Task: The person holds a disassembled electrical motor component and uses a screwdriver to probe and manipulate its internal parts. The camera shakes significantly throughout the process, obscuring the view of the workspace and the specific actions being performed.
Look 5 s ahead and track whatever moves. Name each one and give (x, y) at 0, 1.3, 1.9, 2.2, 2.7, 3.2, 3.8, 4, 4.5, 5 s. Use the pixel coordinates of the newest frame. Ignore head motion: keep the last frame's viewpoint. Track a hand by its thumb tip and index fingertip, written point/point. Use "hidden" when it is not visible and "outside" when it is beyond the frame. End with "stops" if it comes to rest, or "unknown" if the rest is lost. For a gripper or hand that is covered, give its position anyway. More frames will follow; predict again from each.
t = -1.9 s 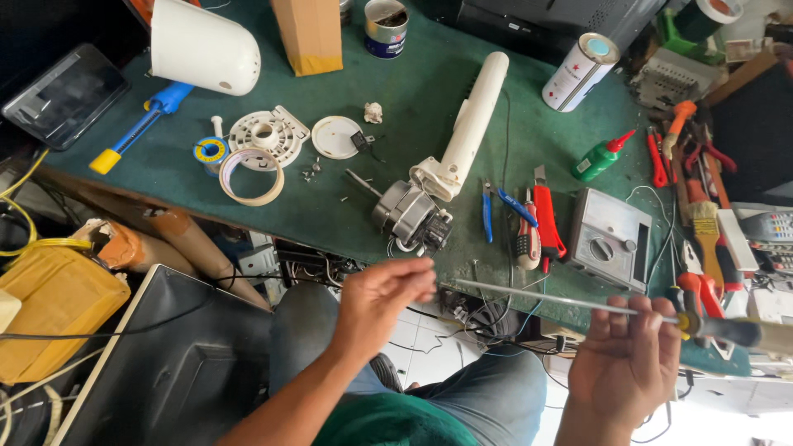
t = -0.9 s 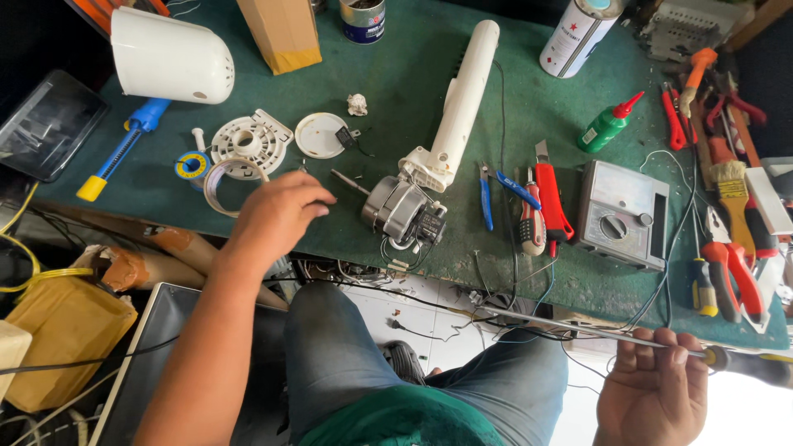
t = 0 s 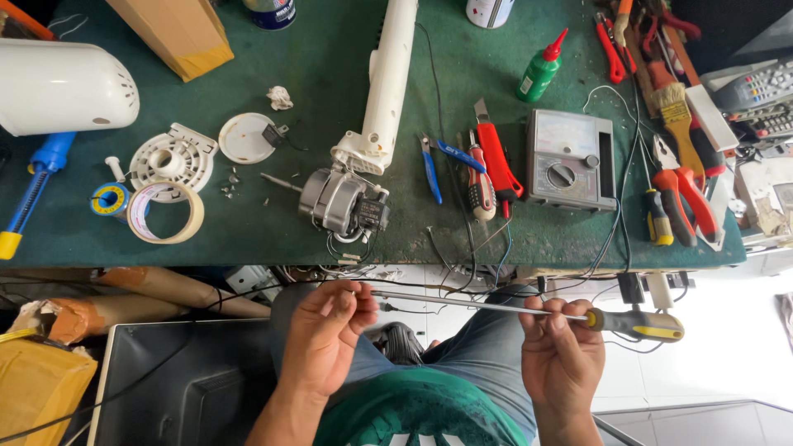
long screwdriver with black and yellow handle: (576, 318) (628, 344) (593, 313) (612, 322) (622, 329) (603, 303) (582, 298) (580, 297) (597, 286) (623, 260)
fan motor with white plastic arm: (344, 197) (356, 202) (353, 199) (346, 200) (337, 205) (298, 190) stops
small metal screw: (373, 292) (438, 226) (424, 219) (435, 214) (435, 218) (411, 210) (393, 219) (391, 218) (415, 220) (475, 220)
left hand: (353, 300)/(358, 288) (389, 234)/(364, 193) (357, 232)/(329, 193) (378, 241)/(321, 197) (373, 232)/(315, 196) (336, 218)/(266, 182) (342, 216)/(263, 181) (341, 212)/(262, 176) (347, 222)/(271, 181) (344, 220)/(272, 184)
right hand: (557, 320)/(567, 312) (595, 330)/(613, 333) (559, 299)/(576, 302) (581, 308)/(596, 311) (588, 314)/(605, 317) (563, 291)/(583, 294) (540, 287)/(560, 290) (540, 287)/(558, 290) (550, 278)/(575, 278) (569, 255)/(601, 252)

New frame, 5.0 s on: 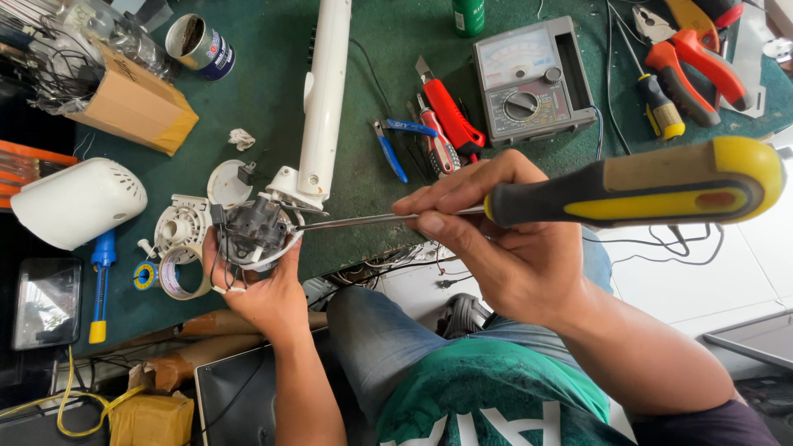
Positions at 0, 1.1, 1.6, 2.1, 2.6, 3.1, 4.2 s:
long screwdriver with black and yellow handle: (483, 208) (461, 197) (308, 85) (303, 95) (315, 118) (368, 124) (359, 139)
right hand: (427, 221)/(453, 209) (413, 217)/(427, 200) (288, 125)/(306, 94) (251, 147)/(302, 118) (295, 167)/(290, 136) (323, 170)/(318, 147) (400, 156)/(351, 35)

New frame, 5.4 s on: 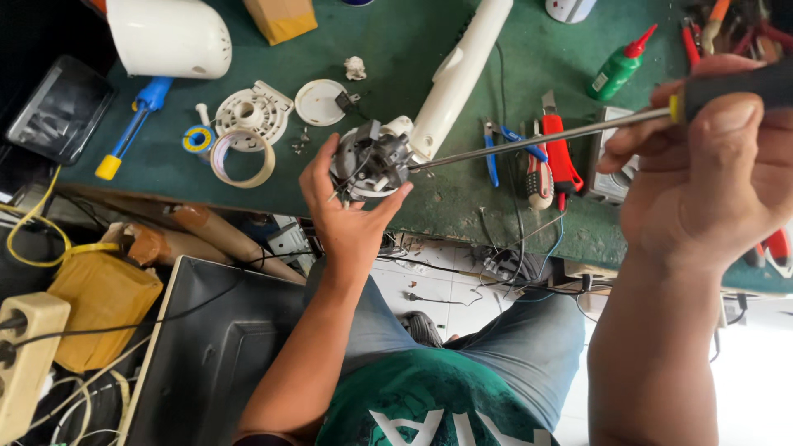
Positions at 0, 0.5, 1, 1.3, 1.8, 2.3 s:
long screwdriver with black and yellow handle: (659, 113) (769, 216) (752, 329) (729, 331) (693, 338) (661, 340)
fan motor with white plastic arm: (375, 157) (392, 179) (381, 178) (416, 185) stops
left hand: (404, 190)/(337, 142) (408, 205)/(360, 164) (396, 209)/(356, 164) (421, 223)/(407, 185) (318, 187)/(312, 168) (327, 194)/(323, 180)
right hand: (726, 104)/(704, 71) outside outside/(792, 329) (784, 360)/(764, 332) (743, 359)/(728, 350) (707, 362)/(698, 341)

